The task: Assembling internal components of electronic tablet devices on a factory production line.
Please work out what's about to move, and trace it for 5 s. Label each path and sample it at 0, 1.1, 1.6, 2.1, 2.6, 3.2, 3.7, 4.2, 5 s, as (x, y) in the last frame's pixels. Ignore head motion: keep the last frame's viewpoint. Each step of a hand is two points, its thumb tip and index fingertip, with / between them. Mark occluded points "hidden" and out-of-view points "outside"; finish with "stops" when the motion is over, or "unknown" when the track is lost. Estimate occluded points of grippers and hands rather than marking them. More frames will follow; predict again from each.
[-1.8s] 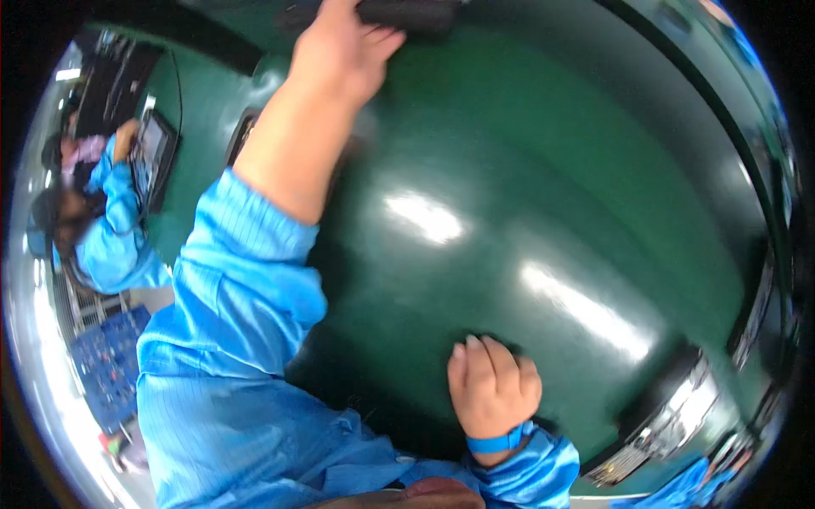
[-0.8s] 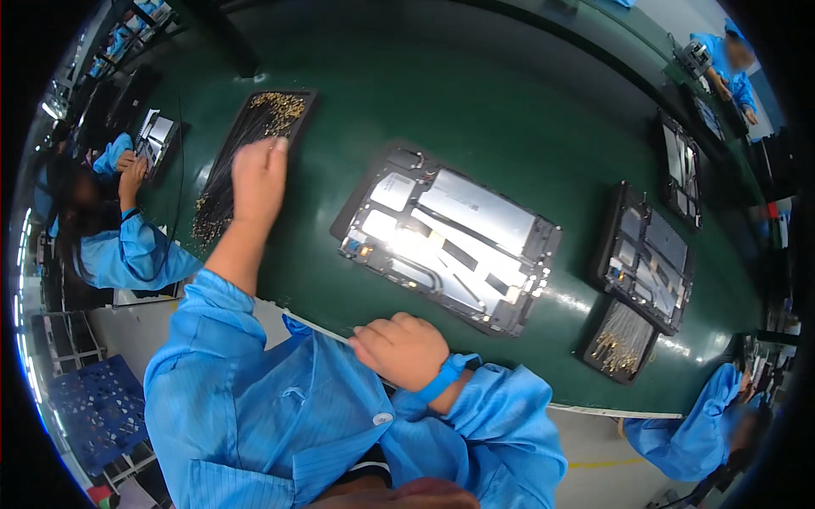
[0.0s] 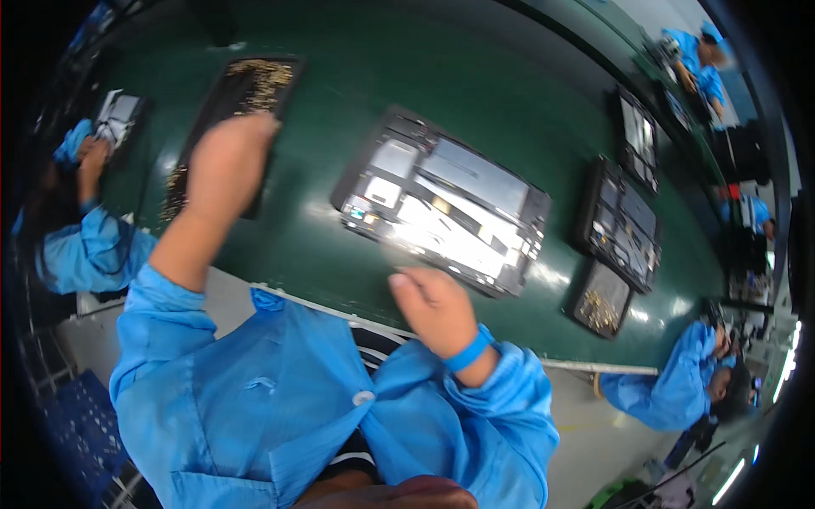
white pointed pressing tool: hidden (438, 315) (443, 252) (427, 246) (450, 230) (444, 239) hidden hidden hidden
thin black cable with gold ends: hidden (412, 254) (305, 217) (306, 216) (327, 224) (381, 247) (393, 187) hidden hidden
left hand: (264, 135)/(265, 123) (389, 261)/(400, 250) (385, 251)/(392, 239) (381, 252)/(391, 238) (357, 235)/(355, 247) (361, 277)/(364, 270) (361, 249)/(366, 252) (334, 212)/(361, 240) (400, 301)/(408, 276)
right hand: (397, 283)/(399, 273) (438, 265)/(420, 258) (476, 245)/(479, 224) (448, 228)/(437, 233) (496, 200)/(469, 193) (485, 203)/(466, 193) (396, 203)/(395, 203) (596, 313)/(586, 319) (613, 336)/(608, 334)

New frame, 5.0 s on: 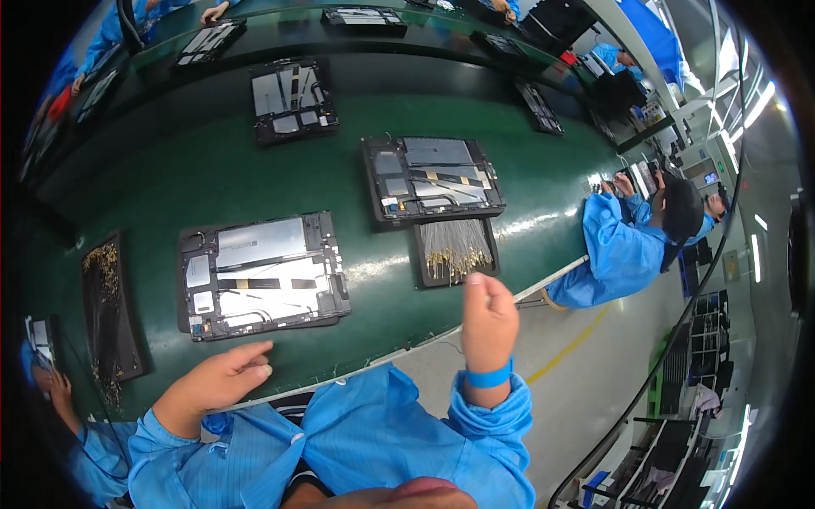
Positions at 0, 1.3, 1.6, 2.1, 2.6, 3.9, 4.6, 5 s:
open tablet on black foam pad: (262, 276) (262, 276) (262, 276) (262, 276) (262, 276) (248, 283) (174, 118) (174, 118)
white pointed pressing tool: hidden (367, 330) (377, 308) (325, 314) hidden hidden hidden hidden
thin grey cable with gold ends: (466, 252) (190, 304) (203, 309) (224, 315) (224, 317) hidden hidden hidden
left hand: (265, 372)/(268, 347) (264, 321)/(262, 315) (288, 330)/(289, 321) (293, 332)/(294, 319) (292, 332)/(295, 319) (187, 308)/(199, 299) (205, 127)/(227, 131) (209, 466)/(264, 408)
right hand: (469, 280)/(469, 279) (348, 317)/(354, 307) (403, 291)/(404, 275) (344, 300)/(346, 282) unknown

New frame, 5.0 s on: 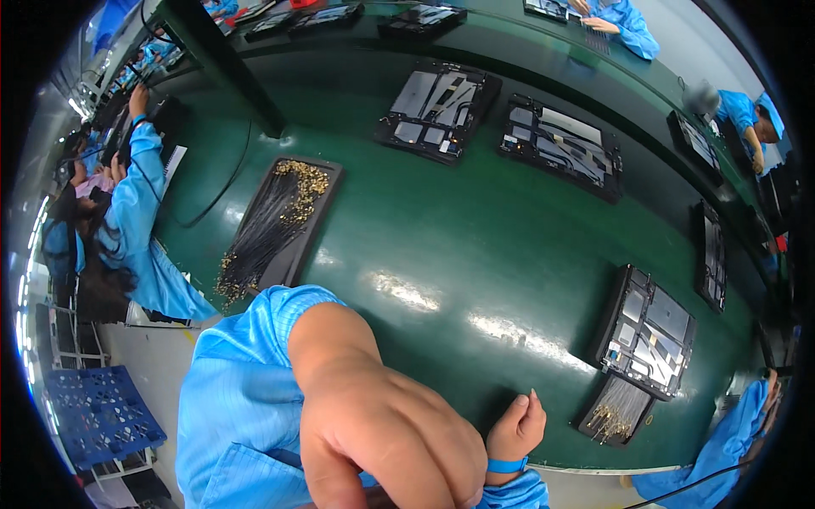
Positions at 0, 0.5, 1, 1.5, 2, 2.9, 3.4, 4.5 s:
open tablet on black foam pad: (437, 109) (437, 109) (437, 109) (437, 109) (405, 82) (456, 313) stops
left hand: outside outside outside (359, 122)/(365, 150) (379, 97)/(388, 112) (392, 223)/(384, 217) (292, 207)/(290, 207) (406, 354)/(410, 346)
right hand: (519, 400)/(530, 392) (524, 397)/(534, 390) (528, 399)/(539, 391) (526, 405)/(536, 398) (524, 419)/(535, 413) (517, 415)/(520, 407) (471, 398)/(474, 386) (477, 360)/(480, 337)

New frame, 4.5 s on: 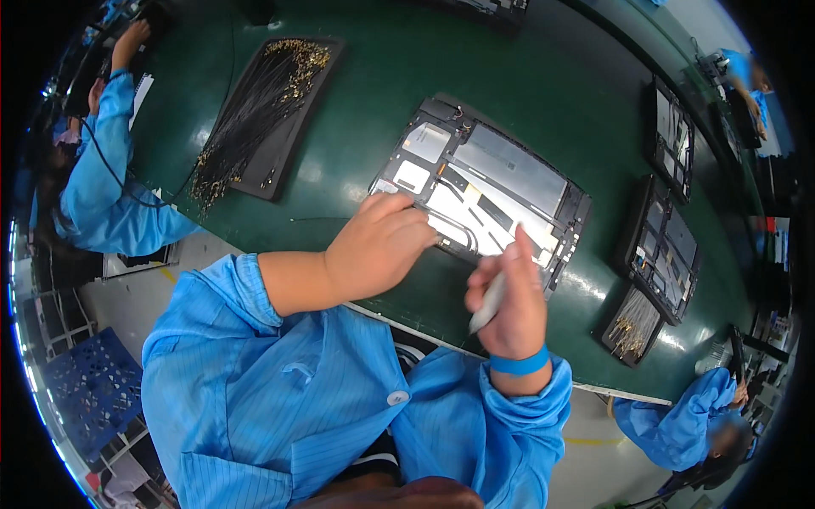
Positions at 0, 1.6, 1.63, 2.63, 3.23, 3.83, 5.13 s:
white pointed pressing tool: (488, 304) (457, 244) (453, 243) (477, 224) (476, 231) hidden hidden
thin black cable with gold ends: (331, 219) (329, 217) (329, 216) (351, 206) (401, 248) hidden (494, 183)
left hand: (423, 247)/(430, 236) (414, 245)/(426, 232) (412, 246)/(425, 232) (361, 211)/(363, 213) (371, 257)/(378, 248) (391, 250)/(397, 244) (426, 341)/(460, 319)
right hand: (510, 251)/(504, 229) (485, 237)/(493, 221) (470, 236)/(478, 220) (518, 193)/(505, 183) (514, 198)/(506, 186) (424, 201)/(428, 193) (508, 371)/(500, 368)

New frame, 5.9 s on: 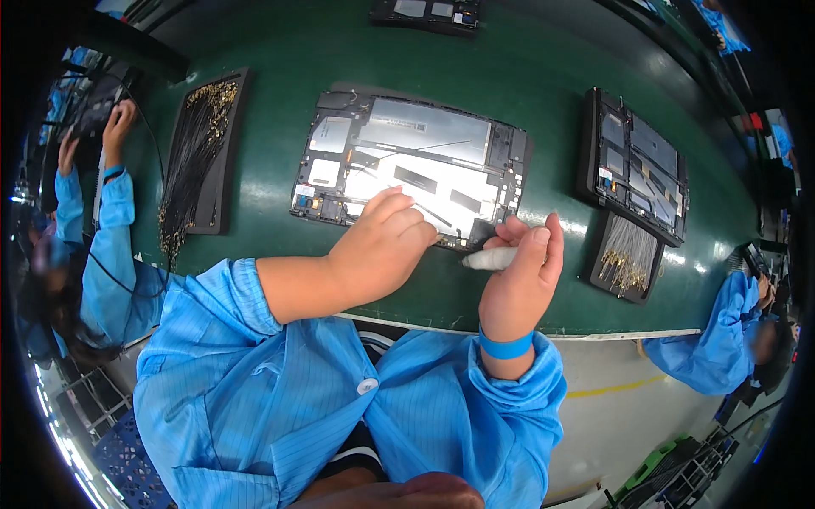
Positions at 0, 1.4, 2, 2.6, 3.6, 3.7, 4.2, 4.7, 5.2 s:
open tablet on black foam pad: (411, 168) (411, 168) (411, 168) (409, 130) outside stops
open tablet on black foam pad: (427, 13) (427, 13) (427, 13) (427, 13) outside outside (489, 206) stops
white pointed pressing tool: (490, 260) hidden (526, 253) (507, 274) (504, 296) (502, 292) (424, 304) (435, 288) (444, 285)
left hand: (420, 245)/(433, 233) (417, 247)/(428, 232) (338, 172)/(349, 168) (328, 110)/(352, 115) outside/(305, 1) outside/(275, 0) (358, 108)/(344, 108) (226, 122)/(223, 121) (281, 105)/(272, 96)
right hand: (537, 232)/(539, 214) (439, 227)/(449, 214) (575, 233)/(571, 217) (541, 244)/(541, 234) (535, 282)/(547, 272) (531, 280)/(542, 268) (402, 302)/(403, 282) (415, 286)/(416, 266) (423, 282)/(425, 262)

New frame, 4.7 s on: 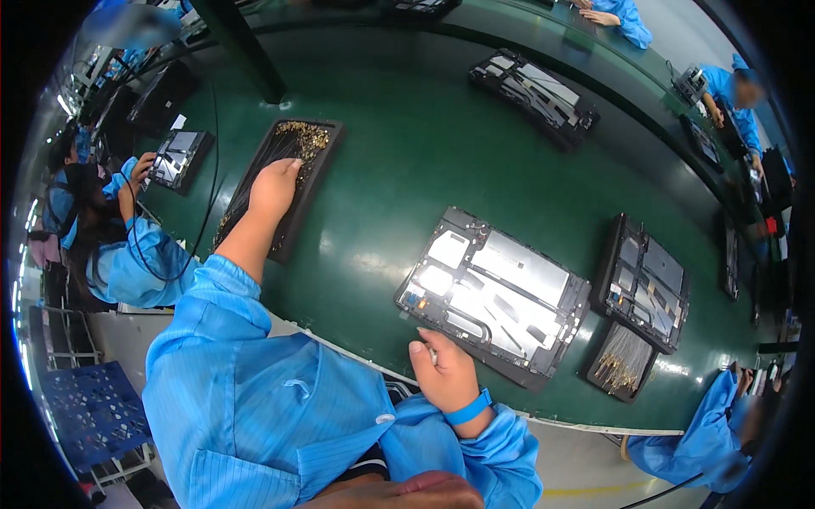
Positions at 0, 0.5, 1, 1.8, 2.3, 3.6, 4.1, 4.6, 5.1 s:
white pointed pressing tool: (432, 355) (441, 356) (459, 353) (492, 346) (483, 340) (494, 326) hidden hidden hidden
thin black cable with gold ends: hidden (268, 189) (438, 304) (364, 297) (366, 297) (433, 343) (445, 312) (474, 260) (474, 260)
left hand: (296, 160)/(292, 158) (348, 162)/(343, 152) (406, 300)/(425, 290) (433, 332)/(446, 323) (433, 333)/(446, 324) (414, 358)/(419, 353) (430, 334)/(431, 339) (410, 304)/(426, 333) (435, 394)/(449, 377)
right hand: (414, 348)/(420, 333) (423, 347)/(429, 333) (453, 322)/(452, 309) (526, 338)/(534, 321) (508, 340)/(519, 322) (536, 305)/(529, 289) (450, 289)/(454, 284) (629, 375)/(627, 378) (567, 414)/(563, 412)

